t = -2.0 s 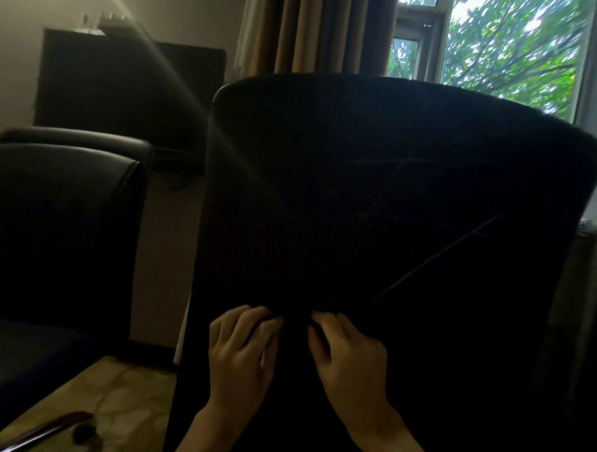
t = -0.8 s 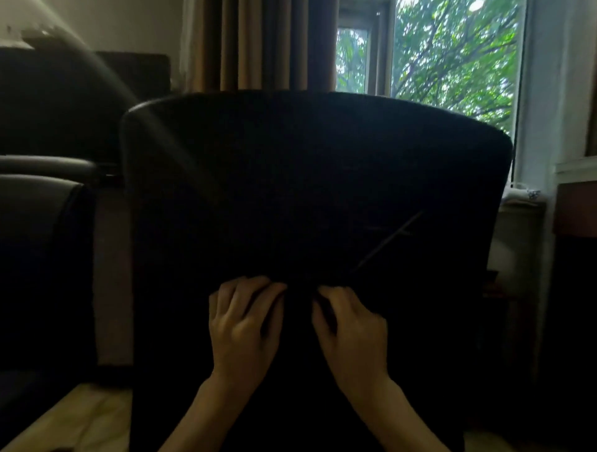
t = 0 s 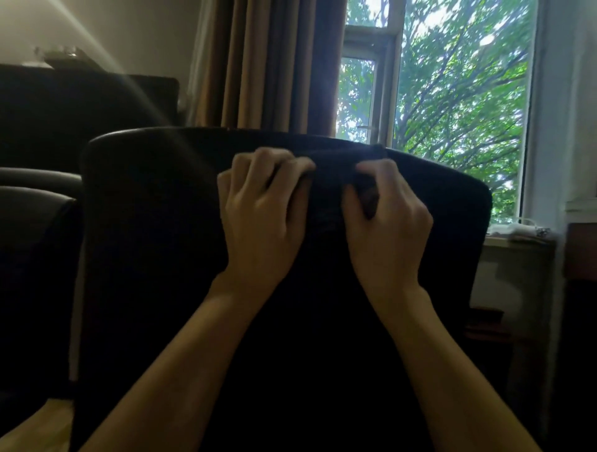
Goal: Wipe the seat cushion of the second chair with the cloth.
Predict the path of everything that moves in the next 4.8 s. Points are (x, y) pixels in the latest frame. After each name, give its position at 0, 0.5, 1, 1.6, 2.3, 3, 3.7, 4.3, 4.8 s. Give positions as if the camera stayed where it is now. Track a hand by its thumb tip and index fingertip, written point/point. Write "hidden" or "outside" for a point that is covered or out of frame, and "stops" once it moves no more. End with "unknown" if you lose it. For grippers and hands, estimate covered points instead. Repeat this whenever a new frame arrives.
dark green cloth: (328, 183) (321, 328) (349, 323) (399, 266) (433, 292) (479, 220) (466, 225) (384, 285) (233, 260)
black swivel chair with chalk marks: (280, 298) (280, 298) (280, 298) (265, 335) (277, 307) (279, 296) (274, 303) (235, 310) (211, 370)
left hand: (304, 170)/(306, 161) (296, 321)/(300, 303) (325, 316)/(330, 297) (378, 248)/(377, 236) (414, 280)/(415, 269) (464, 216)/(468, 187) (446, 223)/(459, 183) (349, 281)/(354, 233) (211, 258)/(203, 211)
right hand: (351, 178)/(357, 170) (342, 325)/(345, 316) (371, 315)/(370, 305) (419, 257)/(428, 251) (451, 286)/(453, 270) (490, 229)/(493, 220) (473, 250)/(491, 239) (404, 314)/(422, 290) (249, 286)/(257, 266)

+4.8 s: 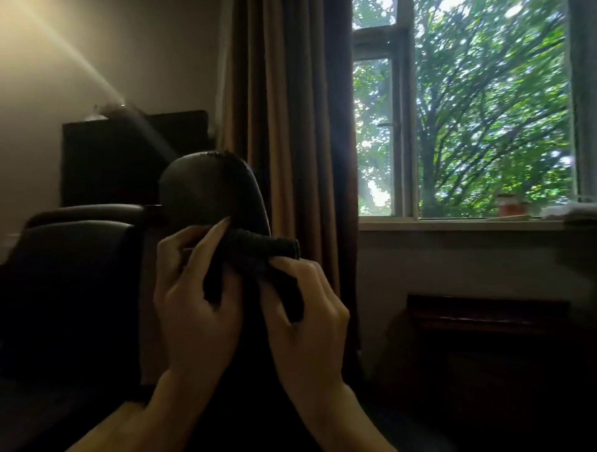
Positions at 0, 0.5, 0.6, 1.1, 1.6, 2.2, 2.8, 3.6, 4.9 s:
dark green cloth: (250, 256) (158, 237) (150, 234) (135, 268) (154, 305) outside outside outside outside
black swivel chair with chalk marks: (247, 359) (212, 380) (206, 377) (204, 396) (243, 400) (282, 381) stops
left hand: (233, 256)/(223, 219) (143, 239)/(142, 218) (136, 235)/(137, 218) (122, 276)/(124, 267) (136, 313)/(137, 306) outside outside outside outside
right hand: (265, 277)/(270, 260) (177, 250)/(176, 233) (169, 245)/(167, 230) (147, 272)/(149, 262) (170, 305)/(166, 296) outside (174, 450)/(180, 438) outside outside

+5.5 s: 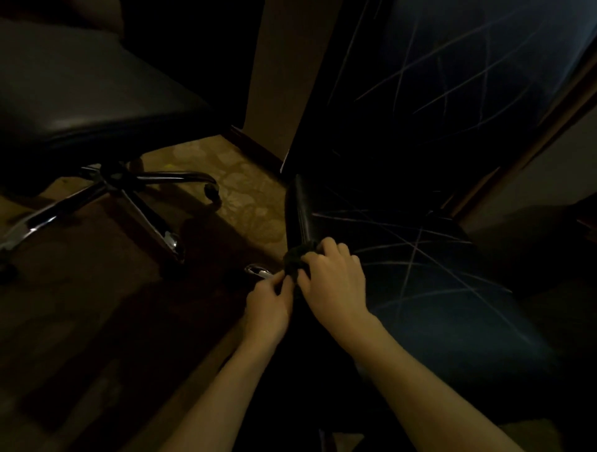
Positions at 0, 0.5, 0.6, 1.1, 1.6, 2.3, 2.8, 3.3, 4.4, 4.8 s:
dark green cloth: (296, 260) (301, 268) (303, 274) (329, 360) (365, 405) (352, 372) (344, 359) outside outside outside
black swivel chair with chalk marks: (396, 196) (396, 196) (396, 196) (374, 208) (365, 223) (359, 232) (359, 236) (380, 243) (400, 248) (405, 250)
left hand: (289, 274)/(295, 270) (296, 278)/(300, 265) (297, 287)/(302, 277) (325, 371)/(314, 386) (346, 392)/(351, 384) (336, 369)/(342, 353) (321, 344)/(326, 329) outside (391, 449)/(384, 438) outside/(451, 431)
right hand: (299, 262)/(301, 255) (304, 273)/(307, 265) (306, 282)/(308, 272) (339, 377)/(342, 352) (378, 440)/(391, 435) (369, 397)/(374, 392) (367, 383)/(371, 381) outside outside outside

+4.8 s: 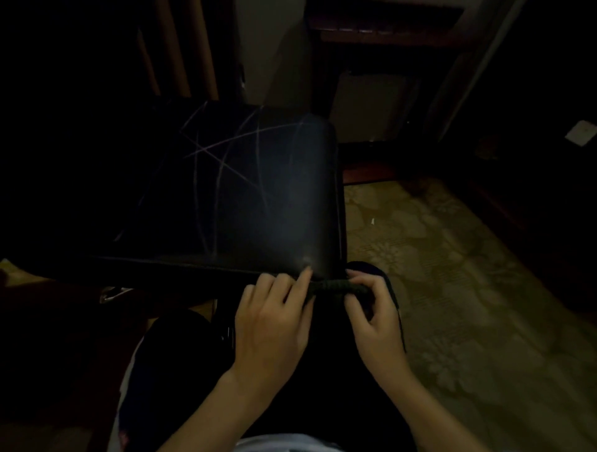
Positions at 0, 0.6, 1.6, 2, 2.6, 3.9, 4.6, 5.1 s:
dark green cloth: (328, 296) (238, 350) (56, 309) (109, 281) (74, 294) (262, 290) (313, 301) (282, 278)
black swivel chair with chalk marks: (149, 168) (154, 152) (171, 133) (160, 128) (160, 128) (234, 131) (273, 130) (270, 137)
left hand: (309, 291)/(303, 265) (204, 344)/(203, 326) (53, 309)/(36, 310) (102, 276)/(87, 277) (58, 287)/(46, 285) (249, 301)/(246, 277) (311, 303)/(304, 274) (268, 275)/(268, 259)
right hand: (346, 291)/(346, 282) (263, 332)/(259, 326) (72, 316)/(68, 295) (143, 284)/(138, 280) (107, 288)/(99, 280) (288, 289)/(281, 286) (320, 306)/(322, 295) (294, 270)/(296, 259)

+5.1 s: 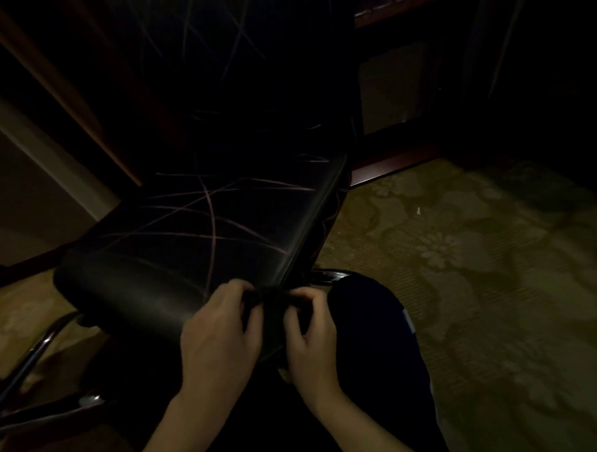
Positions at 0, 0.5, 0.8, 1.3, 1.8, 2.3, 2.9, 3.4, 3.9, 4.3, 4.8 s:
dark green cloth: (272, 315) (278, 310) (288, 263) (309, 251) (341, 185) (341, 143) (345, 165) (303, 219) (334, 176) (320, 197) (326, 162)
black swivel chair with chalk marks: (229, 182) (227, 178) (229, 180) (224, 170) (220, 156) (218, 151) (228, 167) (207, 166) (218, 169) (218, 132) (213, 136)
left hand: (259, 313)/(254, 299) (271, 319)/(267, 294) (287, 253)/(278, 245) (308, 240)/(298, 230) (337, 180)/(329, 170) (340, 143)/(332, 139) (345, 158)/(339, 147) (309, 212)/(308, 200) (331, 177)/(333, 166) (315, 206)/(318, 201) (321, 164)/(319, 165)
right hand: (286, 303)/(285, 293) (281, 321)/(286, 312) (302, 262)/(306, 256) (314, 258)/(317, 251) (344, 194)/(347, 189) (345, 156)/(342, 153) (351, 180)/(352, 178) (321, 235)/(321, 223) (347, 193)/(348, 187) (332, 219)/(330, 207) (336, 177)/(341, 176)

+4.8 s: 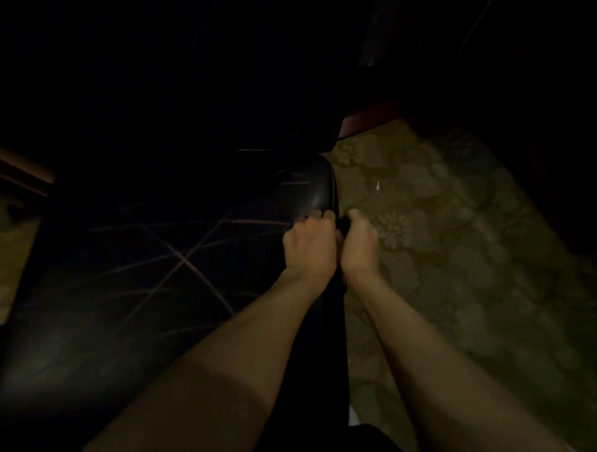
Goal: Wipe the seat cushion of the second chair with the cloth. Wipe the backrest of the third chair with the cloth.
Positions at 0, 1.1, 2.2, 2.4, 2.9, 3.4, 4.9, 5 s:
dark green cloth: (340, 229) outside outside outside outside outside outside outside
black swivel chair with chalk marks: (191, 205) (142, 271) (145, 256) (146, 275) (201, 362) (191, 381) (155, 402) (155, 402)
left hand: (332, 224)/(326, 219) (134, 395)/(115, 395) outside/(15, 449) outside outside outside outside outside
right hand: (343, 231)/(344, 223) (180, 400)/(194, 379) (292, 367)/(368, 319) (301, 385)/(372, 341) outside/(435, 440) outside/(431, 432) outside outside

